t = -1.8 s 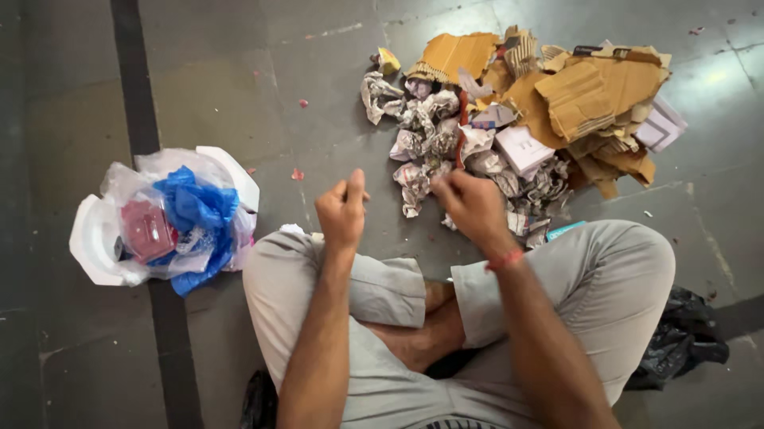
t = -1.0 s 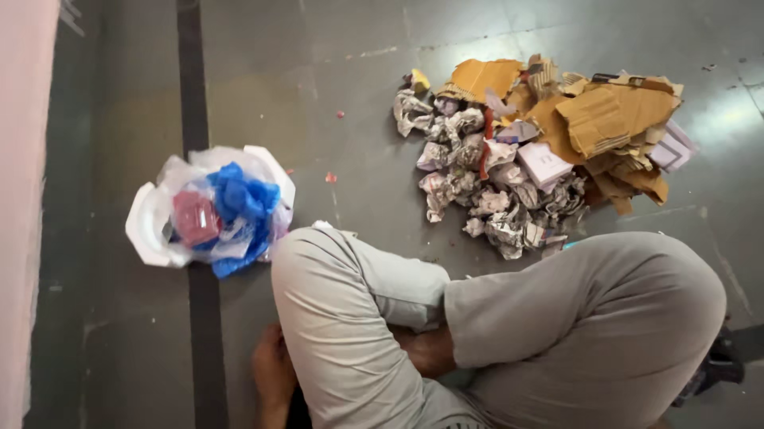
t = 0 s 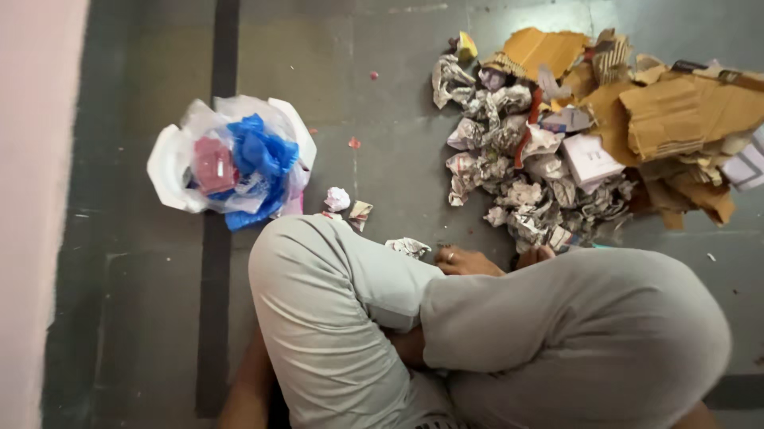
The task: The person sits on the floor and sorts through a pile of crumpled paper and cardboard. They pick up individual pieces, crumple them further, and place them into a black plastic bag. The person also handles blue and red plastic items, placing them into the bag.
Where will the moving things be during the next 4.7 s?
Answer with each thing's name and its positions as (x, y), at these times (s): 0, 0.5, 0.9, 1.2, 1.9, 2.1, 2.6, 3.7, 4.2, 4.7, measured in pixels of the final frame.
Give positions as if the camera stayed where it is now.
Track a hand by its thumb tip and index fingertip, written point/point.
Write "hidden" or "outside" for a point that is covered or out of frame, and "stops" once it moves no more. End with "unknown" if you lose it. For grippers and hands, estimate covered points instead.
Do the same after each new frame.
white crumpled paper ball: (338, 199) (354, 188) (345, 202) (338, 211) hidden hidden hidden (366, 174) (377, 156) (377, 156)
crumpled newspaper piece: (407, 248) (409, 239) (442, 206) (418, 228) (550, 106) (486, 105) (443, 128) (497, 83) stops
small brownish paper scrap: (359, 213) (369, 205) (342, 233) (360, 236) (411, 143) (381, 139) (381, 148) (406, 172) (426, 143) (421, 143)
small crumpled newspaper scrap: hidden hidden hidden hidden hidden (409, 164) (402, 173) (411, 184) (407, 203) (407, 203)
left hand: (316, 279)/(306, 251) (366, 214)/(369, 201) (340, 213)/(339, 203) (359, 242)/(357, 224) (412, 154)/(407, 155) (404, 144)/(403, 145) (402, 152)/(402, 151) (406, 187)/(398, 173) (420, 151)/(418, 147) (419, 145)/(425, 143)
right hand: (446, 269)/(429, 252) (414, 258)/(397, 244) (437, 215)/(436, 207) (416, 238)/(412, 231) (545, 92)/(535, 111) (484, 108)/(478, 97) (448, 137)/(449, 126) (490, 97)/(484, 86) (456, 117)/(458, 108) (434, 149)/(431, 143)

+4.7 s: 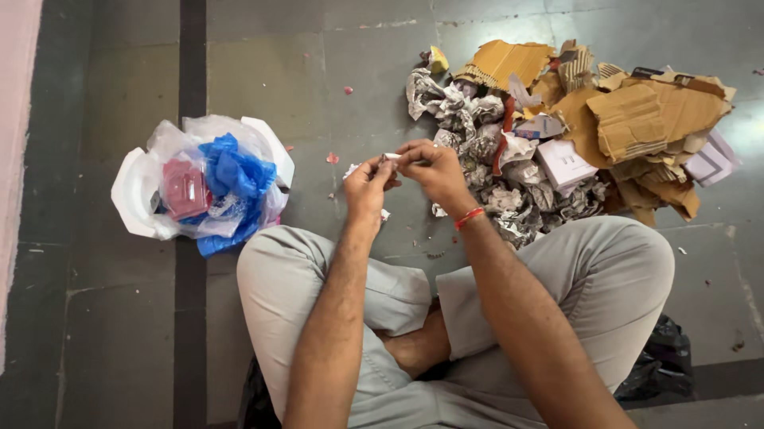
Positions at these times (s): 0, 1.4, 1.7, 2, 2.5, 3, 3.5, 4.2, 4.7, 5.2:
white crumpled paper ball: (351, 172) (377, 166) (393, 153) (396, 154) (386, 158) (392, 162) (401, 161) (396, 158) (419, 139) (481, 85)
small crumpled newspaper scrap: (384, 216) (384, 216) (384, 216) (384, 216) (384, 216) (384, 216) (384, 216) (384, 216) (381, 196) (377, 178)
left hand: (388, 160)/(393, 158) (369, 160)/(361, 159) (374, 156)/(378, 147) (382, 161)/(379, 150) (382, 163)/(379, 156) (384, 166)/(381, 155) (385, 159)/(387, 154) (389, 168)/(384, 150) (381, 214)/(369, 198) (377, 175)/(370, 175)
right hand: (403, 163)/(400, 158) (414, 155)/(416, 144) (416, 143)/(398, 147) (410, 152)/(402, 147) (404, 162)/(401, 160) (397, 163)/(394, 161) (395, 176)/(399, 152) (399, 160)/(392, 157) (416, 151)/(427, 129) (461, 116)/(473, 100)

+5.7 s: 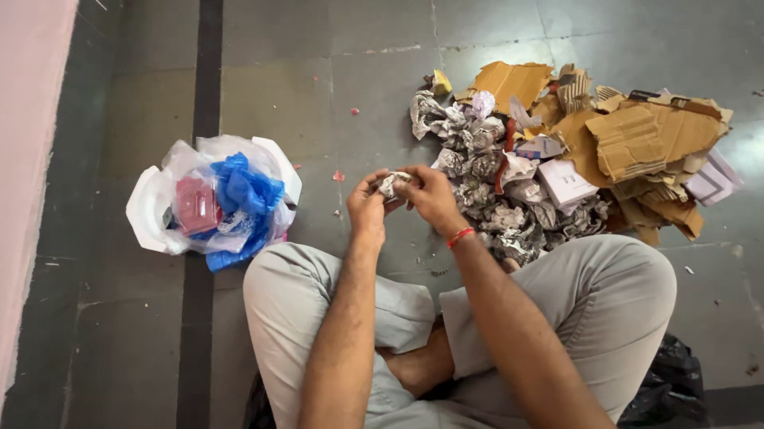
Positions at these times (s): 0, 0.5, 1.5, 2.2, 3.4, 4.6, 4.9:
small crumpled newspaper scrap: (393, 185) (386, 170) (389, 182) (472, 114) hidden hidden hidden
white foam tray: (212, 198) (212, 198) (212, 198) (212, 198) (212, 198) (301, 194) (359, 193)
red plastic container: (197, 205) (197, 205) (197, 205) (197, 205) (197, 205) (279, 202) (341, 198)
crumpled blue plastic piece: (261, 194) (261, 194) (261, 194) (261, 194) (261, 194) (342, 218) (407, 217)
crumpled blue plastic piece: (233, 178) (233, 178) (233, 178) (233, 178) (233, 178) (322, 194) (383, 191)
blue and white plastic wrapper: (235, 247) (235, 247) (235, 247) (235, 247) (235, 247) (299, 248) (359, 248)
translucent white plastic bag: hidden hidden hidden hidden (177, 170) (282, 132) (293, 125)
left hand: (386, 185)/(385, 172) (384, 175)/(382, 164) (380, 176)/(384, 172) (381, 178)/(381, 174) (283, 272)/(270, 253) (254, 184)/(227, 170) (304, 187)/(295, 176)
right hand: (396, 184)/(397, 172) (390, 194)/(390, 171) (401, 182)/(390, 173) (457, 122)/(477, 110) (618, 253)/(631, 247) (643, 255)/(639, 247) (644, 257)/(638, 246)

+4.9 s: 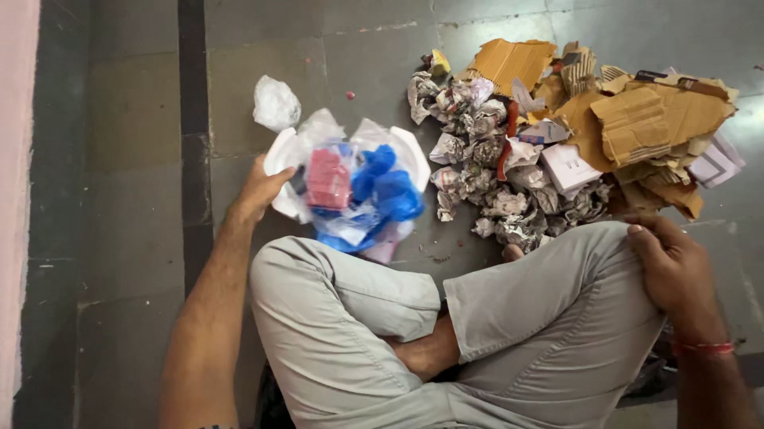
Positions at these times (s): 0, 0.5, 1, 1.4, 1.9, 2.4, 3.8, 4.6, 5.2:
translucent white plastic bag: (276, 104) (269, 103) (309, 76) (366, 150) stops
black plastic bag: (272, 399) hidden hidden hidden (249, 407) (189, 301) (358, 233) (410, 202) (390, 192)
left hand: (291, 168)/(281, 158) (269, 113)/(241, 91) (280, 86)/(280, 79) (230, 231)/(224, 224) (226, 387)/(213, 379) (166, 304)/(183, 255) (284, 213)/(243, 183) (230, 156)/(229, 116) (314, 226)/(292, 175)
right hand: (635, 229)/(630, 219) (640, 232)/(634, 223) (641, 228)/(632, 222) (642, 233)/(650, 226) (594, 275)/(630, 258) (430, 303)/(442, 223) (445, 215)/(435, 198) (558, 55)/(573, 33) (438, 137)/(429, 125)

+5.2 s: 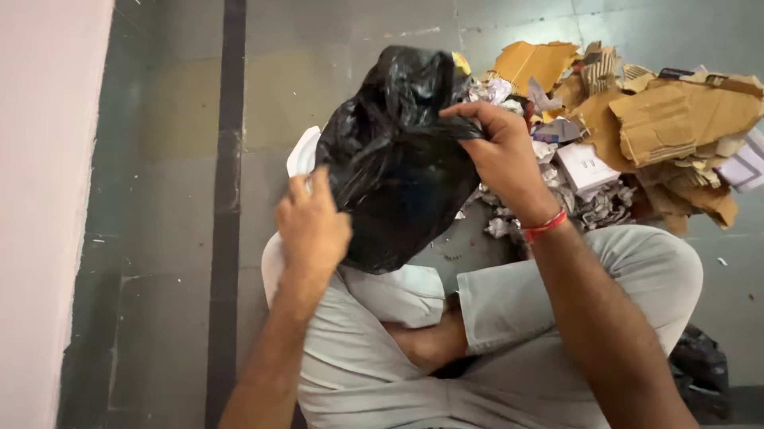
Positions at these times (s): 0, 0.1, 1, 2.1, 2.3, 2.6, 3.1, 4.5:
crumpled blue plastic piece: (418, 205) (418, 205) (418, 205) (418, 205) (418, 205) (418, 205) (418, 205) (443, 173)
black plastic bag: (394, 161) (400, 144) (382, 107) (385, 128) (383, 132) (289, 104) (216, 206) (244, 218)
left hand: (339, 213)/(321, 165) (384, 195)/(342, 130) (285, 57)/(284, 38) (290, 164)/(300, 113) (292, 162)/(298, 114) (182, 131)/(173, 102) (198, 272)/(192, 245) (321, 215)/(302, 200)
right hand: (454, 129)/(445, 118) (440, 122)/(433, 109) (468, 98)/(460, 92) (478, 170)/(479, 111) (472, 174)/(472, 112) (403, 189)/(404, 159) (325, 194)/(312, 181) (450, 171)/(445, 169)

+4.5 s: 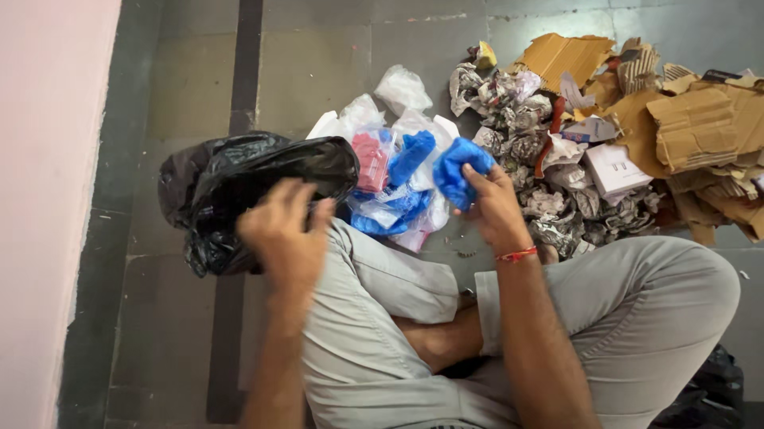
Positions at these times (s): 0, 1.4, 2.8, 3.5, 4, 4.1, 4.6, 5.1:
crumpled blue plastic piece: (461, 170) (446, 157) (286, 188) stops
crumpled blue plastic piece: (411, 156) (411, 156) (411, 156) (407, 161) (446, 181) (441, 182) (453, 192) (448, 182)
left hand: (330, 205)/(310, 187) (416, 180)/(399, 156) (247, 164)/(230, 155) (384, 164)/(383, 156) (439, 187)/(439, 177) (432, 183)/(431, 177) (442, 187)/(449, 181) (436, 184)/(434, 170)
right hand: (465, 167)/(460, 164) (463, 165)/(467, 158) (382, 181)/(379, 173) (434, 158)/(426, 160) (452, 192)/(451, 181) (450, 193)/(459, 168) (472, 192)/(457, 184) (450, 188)/(451, 170)

